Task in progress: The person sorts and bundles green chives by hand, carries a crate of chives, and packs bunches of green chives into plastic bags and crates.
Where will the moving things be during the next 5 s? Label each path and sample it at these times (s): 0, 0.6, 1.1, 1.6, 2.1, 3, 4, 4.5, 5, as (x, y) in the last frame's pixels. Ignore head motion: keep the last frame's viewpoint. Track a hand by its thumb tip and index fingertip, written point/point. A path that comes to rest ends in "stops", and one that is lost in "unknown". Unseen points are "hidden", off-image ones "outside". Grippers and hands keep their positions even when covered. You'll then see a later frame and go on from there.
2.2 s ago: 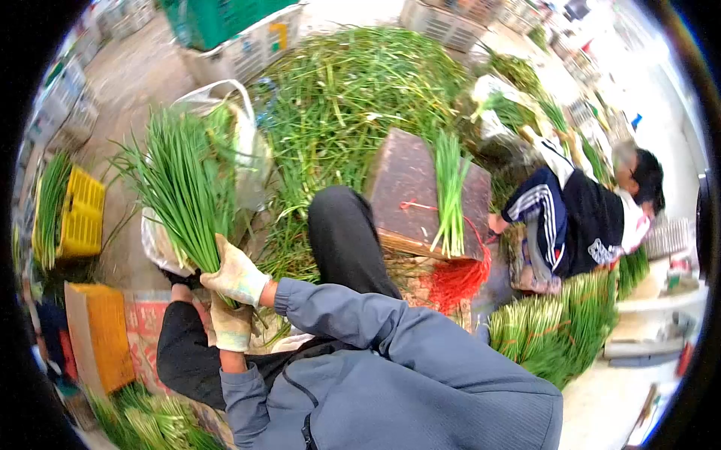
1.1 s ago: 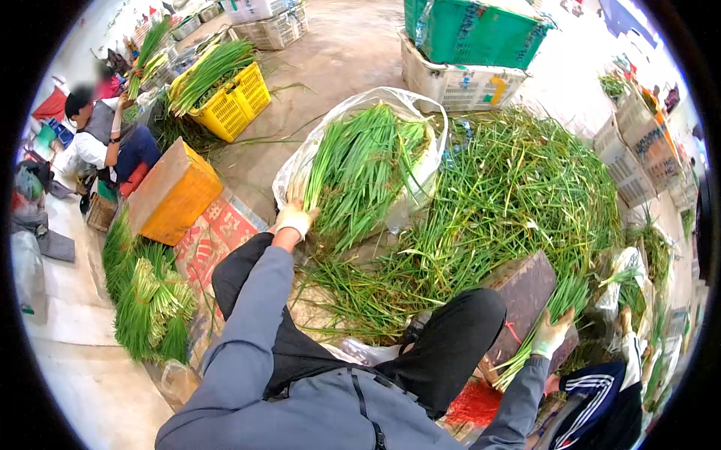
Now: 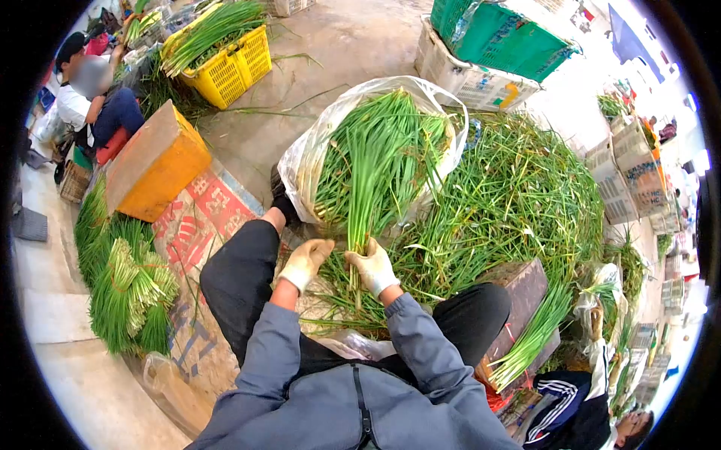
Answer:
bunch of green chives: (363, 202) (273, 221) (261, 243) (259, 240) (270, 251) (257, 248) (269, 244) (271, 245) (250, 249)
left hand: (334, 246)/(331, 245) (292, 230)/(301, 225) (273, 246)/(280, 232) (268, 242)/(274, 234) (266, 241)/(279, 230) (253, 236)/(256, 221) (275, 239)/(279, 225) (295, 256)/(291, 239) (283, 257)/(276, 249)
right hand: (347, 254)/(353, 246) (359, 279)/(361, 278) (332, 281)/(337, 247) (350, 298)/(350, 291) (317, 300)/(311, 262) (330, 283)/(325, 264) (327, 299)/(324, 283) (336, 286)/(338, 286) (356, 285)/(361, 285)

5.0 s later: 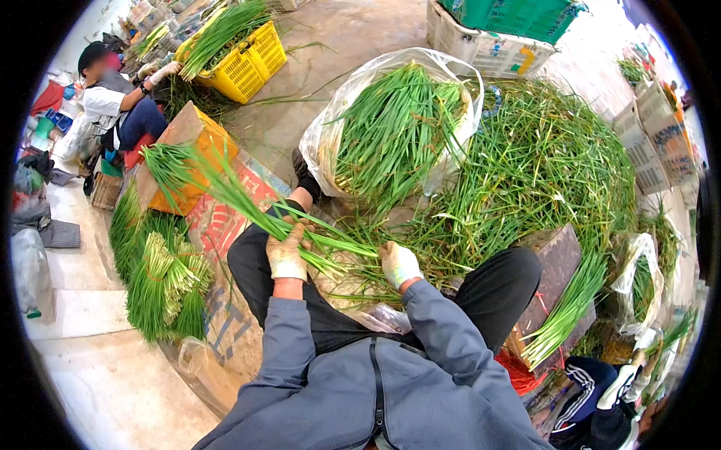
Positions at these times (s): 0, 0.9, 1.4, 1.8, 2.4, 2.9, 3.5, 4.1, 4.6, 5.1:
bunch of green chives: (270, 219) (316, 210) (259, 209) (277, 208) (247, 210) (265, 202) (314, 218) (586, 304) (572, 313) (578, 294)
left hand: (301, 224)/(294, 217) (330, 216)/(320, 211) (282, 212)/(276, 206) (292, 212)/(291, 203) (250, 204)/(253, 196) (284, 210)/(286, 204) (333, 220)/(339, 215) (326, 182)/(336, 168) (317, 196)/(311, 182) (315, 191)/(306, 181)
right hand: (378, 252)/(384, 251) (357, 235)/(358, 236) (366, 243)/(367, 233) (329, 257)/(324, 243) (385, 265)/(389, 260) (317, 241)/(321, 227) (359, 277)/(368, 249) (570, 342)/(579, 336) (544, 341)/(566, 335) (535, 325)/(564, 307)

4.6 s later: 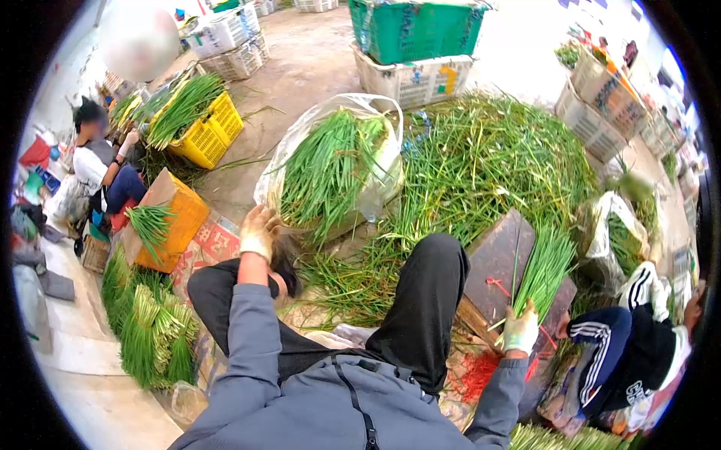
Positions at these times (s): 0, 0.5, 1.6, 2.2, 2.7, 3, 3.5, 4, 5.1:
bunch of green chives: (539, 281) (549, 265) stops
plastic bag of chives: (330, 169) (327, 173) (321, 174) (320, 174) (328, 166) (336, 175) (317, 177) (218, 231) (194, 245)
left hand: (265, 212)/(261, 205) (267, 215)/(260, 210) (256, 216)/(246, 211) (249, 208)/(237, 203) (273, 169)/(262, 162) (279, 174)/(276, 175) (239, 176)/(241, 174) (151, 244)/(150, 247) (213, 262)/(194, 249)
right hand: (510, 311)/(533, 299) (462, 275)/(486, 249) (451, 300)/(457, 286) (393, 272)/(397, 257) (361, 167)/(371, 170) (371, 171)/(375, 182) (353, 171)/(350, 181) (244, 246)/(242, 254) (247, 241)/(250, 241)

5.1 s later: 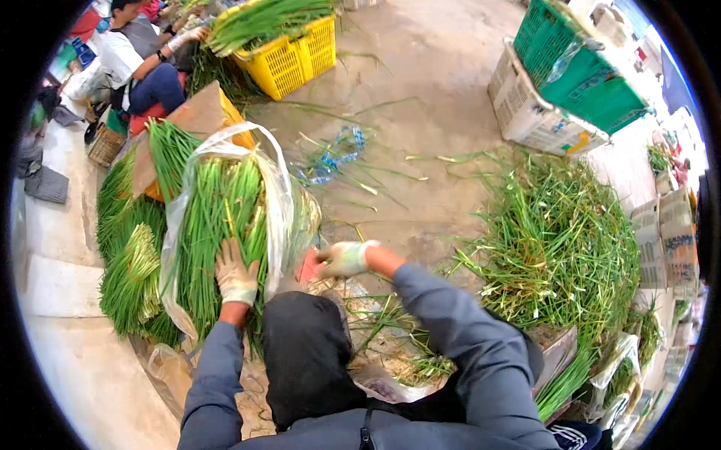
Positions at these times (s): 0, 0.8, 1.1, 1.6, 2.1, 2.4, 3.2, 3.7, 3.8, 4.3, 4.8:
plastic bag of chives: (231, 231) (237, 177) stops
green crate of chives with cover: (577, 67) (577, 67) (577, 67) (577, 67) (578, 76) (569, 83) (576, 92) (571, 78) (555, 70) (537, 45) (517, 38)
left hand: (254, 263)/(230, 236) (270, 252)/(248, 242) (417, 132)/(394, 135) (574, 30)/(556, 26) (562, 2)/(547, 5) (558, 1)/(546, 4) (546, 2)/(539, 8) outside outside outside (628, 33)/(619, 33)
right hand: (323, 275)/(321, 265) (547, 260)/(545, 256) (625, 297)/(614, 294) (666, 171)/(659, 179) (653, 77)/(653, 81) (632, 70)/(633, 76) (633, 60)/(633, 74) unknown

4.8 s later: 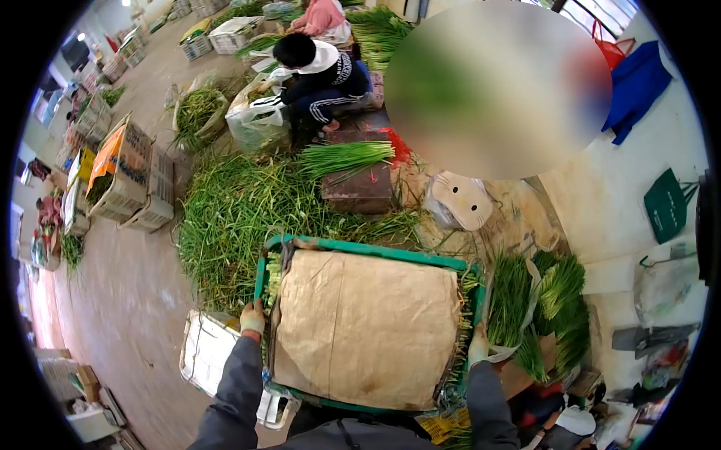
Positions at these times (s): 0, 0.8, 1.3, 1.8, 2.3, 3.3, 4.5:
green crate of chives with cover: (367, 326) (380, 291) (375, 285) (368, 295) stops
left hand: (259, 298)/(260, 307) (325, 243)/(317, 238) (318, 237)/(310, 236) (375, 343)/(352, 331) (481, 301)/(465, 287) (565, 247)/(568, 245) (493, 213)/(494, 214)
right hand: (479, 321)/(478, 327) (453, 308)/(449, 311) (451, 305)/(447, 310) (478, 317)/(476, 320) (530, 401)/(530, 402) (490, 286)/(483, 290) (421, 194)/(418, 192)

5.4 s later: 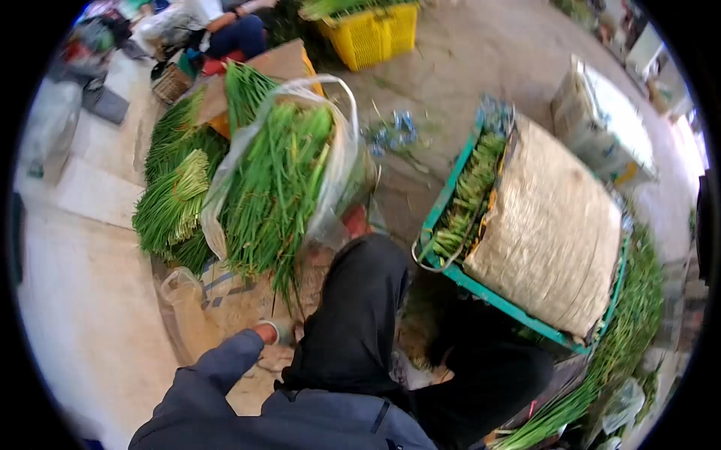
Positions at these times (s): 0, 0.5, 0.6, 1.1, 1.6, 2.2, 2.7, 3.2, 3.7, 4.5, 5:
plastic bag of chives: (284, 180) (275, 182) (279, 180) (288, 204) (287, 205) (312, 207) (308, 213) (299, 217) (297, 220) (300, 222) (308, 223)
left hand: (296, 342)/(297, 329) (329, 196)/(314, 188) (332, 194)/(330, 193) (326, 272)/(322, 262) (306, 278)/(302, 255) (304, 133)/(297, 129) (306, 161)/(291, 142) (316, 204)/(296, 191) (326, 271)/(328, 262) (298, 264)/(338, 263) (315, 281)/(337, 275)
right hand: (467, 402)/(472, 395) (473, 417)/(482, 407) (472, 417)/(481, 406) (545, 394)/(550, 389) (344, 220)/(335, 195) (338, 206)/(311, 182) (328, 214)/(310, 203) (282, 152)/(289, 139) (283, 180)/(307, 178) (292, 203)/(299, 161) (291, 233)/(321, 217)

